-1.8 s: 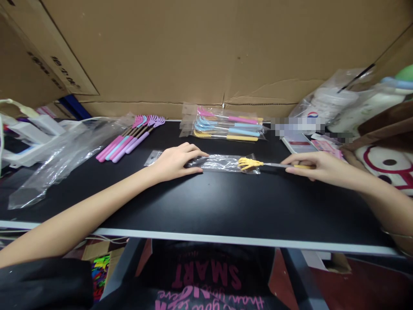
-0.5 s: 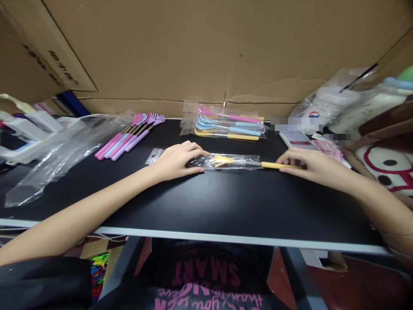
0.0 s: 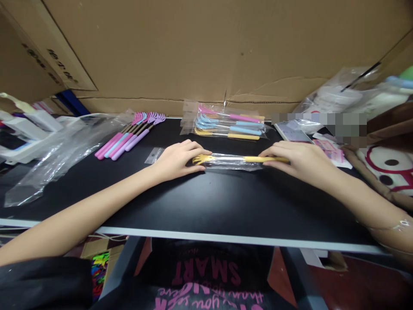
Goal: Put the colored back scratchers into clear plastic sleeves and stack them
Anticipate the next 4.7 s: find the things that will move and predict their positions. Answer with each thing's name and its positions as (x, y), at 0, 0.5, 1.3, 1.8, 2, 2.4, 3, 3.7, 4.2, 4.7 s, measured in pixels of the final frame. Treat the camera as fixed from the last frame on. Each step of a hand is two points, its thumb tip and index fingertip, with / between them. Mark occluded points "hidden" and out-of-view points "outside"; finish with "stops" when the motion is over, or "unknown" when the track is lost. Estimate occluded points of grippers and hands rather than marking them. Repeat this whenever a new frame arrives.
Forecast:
yellow back scratcher: (240, 159) (219, 164) (218, 163) (211, 163) (214, 164) (215, 165) (211, 160) (207, 160) (207, 161) (207, 158)
clear plastic sleeve: (206, 160) (205, 162) (208, 163) (207, 164) (209, 164) (210, 166) (204, 161) (200, 161) (198, 160) (199, 153)
left hand: (206, 168)/(210, 154) (208, 170)/(213, 157) (202, 168)/(206, 158) (204, 168)/(214, 156) (204, 170)/(218, 159) (206, 173)/(218, 163) (205, 169)/(213, 159) (212, 175)/(223, 167) (242, 178)/(235, 176) (243, 158)/(242, 159)
right hand: (264, 160)/(261, 160) (245, 169)/(248, 164) (258, 172)/(250, 170) (247, 170)/(251, 167) (255, 165)/(258, 163) (256, 171)/(264, 173) (253, 168)/(252, 171) (241, 169)/(244, 171) (244, 169)/(244, 174) (243, 168)/(241, 170)

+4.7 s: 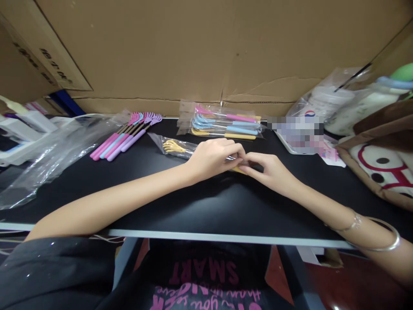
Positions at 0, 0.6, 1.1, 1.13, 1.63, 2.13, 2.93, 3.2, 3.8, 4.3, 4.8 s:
yellow back scratcher: (203, 158) (218, 159) (227, 140) (227, 136) (225, 113) stops
clear plastic sleeve: (195, 153) (209, 157) (216, 136) (217, 132) (220, 111) stops
clear plastic sleeve: hidden hidden hidden hidden hidden hidden hidden (83, 146) (83, 148) (79, 151) (74, 141)
left hand: (239, 157)/(238, 158) (192, 154)/(189, 152) (183, 132)/(185, 127) (184, 128)/(185, 122) (194, 104)/(193, 99) (195, 100)/(194, 96) (90, 144)/(88, 139) (89, 148)/(86, 142) (88, 145)/(83, 143) (96, 150)/(88, 150) (73, 128)/(75, 128)
right hand: (238, 167)/(237, 169) (249, 154)/(246, 158) (260, 132)/(262, 137) (261, 128)/(264, 133) (254, 110)/(256, 110) (255, 115)/(256, 112) (275, 185)/(268, 175) (279, 190)/(269, 178) (279, 192)/(269, 181) stops

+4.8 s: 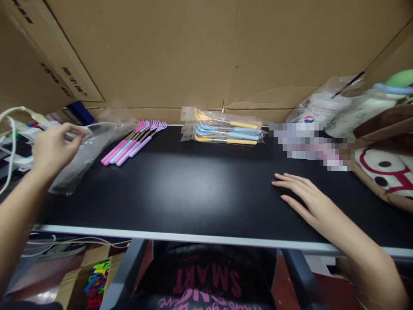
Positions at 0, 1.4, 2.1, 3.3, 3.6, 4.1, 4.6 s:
clear plastic sleeve: (87, 148) (225, 170) (211, 168) (210, 162) (209, 162) (195, 159) (196, 155)
left hand: (88, 136)/(88, 136) (193, 156)/(198, 158) (196, 179)/(195, 165) (219, 172)/(222, 156) (216, 171)/(221, 155) (192, 164)/(199, 155) (187, 160)/(194, 151)
right hand: (282, 196)/(271, 185) (237, 169)/(232, 171) (247, 161)/(247, 151) (248, 155)/(239, 146) (250, 152)/(240, 144) (230, 152)/(226, 150) (154, 157)/(151, 148)

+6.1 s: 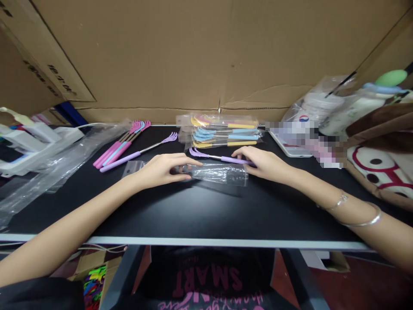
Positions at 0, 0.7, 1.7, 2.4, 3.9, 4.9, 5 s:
clear plastic sleeve: (188, 172) (189, 172) (188, 172) (193, 173) (204, 160) (206, 156) (206, 156)
purple back scratcher: (219, 158) (221, 157) (264, 167) (254, 173) (241, 164) (241, 157) (241, 158)
left hand: (192, 177)/(200, 166) (193, 177)/(200, 165) (193, 177)/(198, 165) (197, 181)/(203, 167) (190, 170)/(194, 150) (182, 165)/(187, 141) (183, 167)/(188, 144)
right hand: (246, 165)/(234, 159) (237, 157)/(230, 158) (274, 173)/(272, 172) (263, 176)/(262, 177) (255, 173)/(256, 163) (256, 161)/(263, 155) (258, 161)/(262, 156)

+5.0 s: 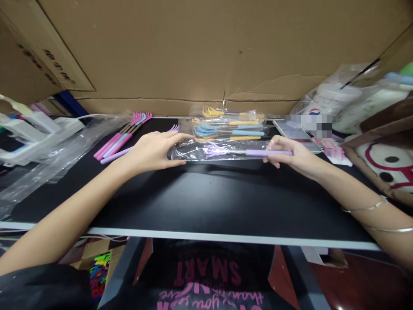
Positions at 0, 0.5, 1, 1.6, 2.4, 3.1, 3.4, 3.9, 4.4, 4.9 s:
clear plastic sleeve: (210, 150) (213, 153) (217, 159) (218, 161) (219, 167) (220, 164) (221, 158) (222, 155) (218, 158) (215, 160)
purple back scratcher: (247, 152) (244, 152) (237, 158) (227, 160) (216, 166) (218, 165) (220, 160) (219, 156) (219, 158) (228, 157)
left hand: (186, 160)/(191, 137) (191, 163)/(195, 141) (197, 169)/(201, 151) (194, 167)/(201, 147) (203, 171)/(208, 154) (203, 171)/(206, 153) (198, 157)/(202, 152) (200, 149)/(200, 153) unknown
right hand: (265, 156)/(269, 151) (270, 151)/(268, 151) (261, 161)/(271, 155) (266, 159)/(265, 159) (251, 174)/(260, 166) (257, 166)/(255, 166) (262, 152)/(259, 160) (262, 151)/(260, 152) (256, 156)/(262, 161) (264, 154)/(272, 159)

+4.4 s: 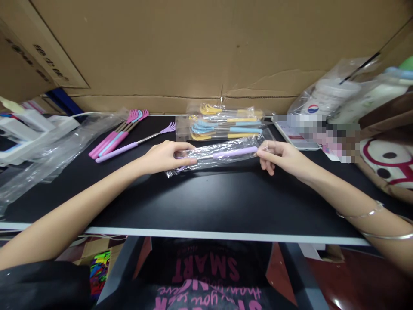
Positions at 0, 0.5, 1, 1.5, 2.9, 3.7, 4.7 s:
clear plastic sleeve: (215, 155) (213, 157) (213, 159) (211, 160) (216, 158) (215, 163) (216, 162)
purple back scratcher: (216, 155) (225, 154) (222, 159) (220, 160) (224, 158) (220, 164) (224, 164)
right hand: (253, 153)/(259, 158) (262, 151)/(269, 156) (259, 162)/(269, 163) (257, 161)/(257, 161) (263, 148)/(255, 149) (252, 159)/(251, 153) (256, 152)/(252, 149)

